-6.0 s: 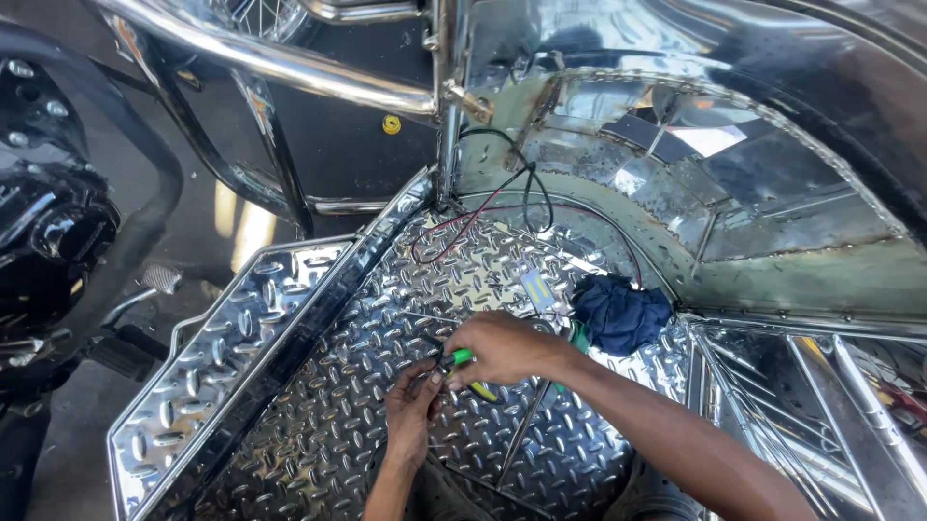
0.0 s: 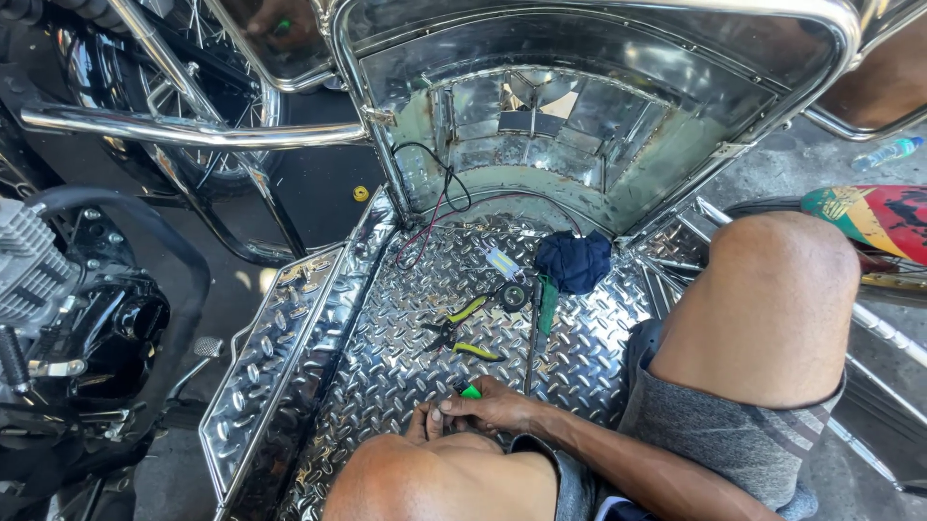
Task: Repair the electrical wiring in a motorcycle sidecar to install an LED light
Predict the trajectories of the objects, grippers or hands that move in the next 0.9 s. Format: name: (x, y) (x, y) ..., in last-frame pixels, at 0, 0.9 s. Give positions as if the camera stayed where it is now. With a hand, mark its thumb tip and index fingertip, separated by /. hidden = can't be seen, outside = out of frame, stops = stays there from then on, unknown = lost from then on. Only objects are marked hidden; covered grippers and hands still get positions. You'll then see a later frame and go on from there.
green lighter: (471, 394) (622, 279)
left hand: (463, 490)/(473, 516) (447, 438)/(433, 462)
right hand: (441, 405)/(460, 425) (607, 293)/(637, 298)

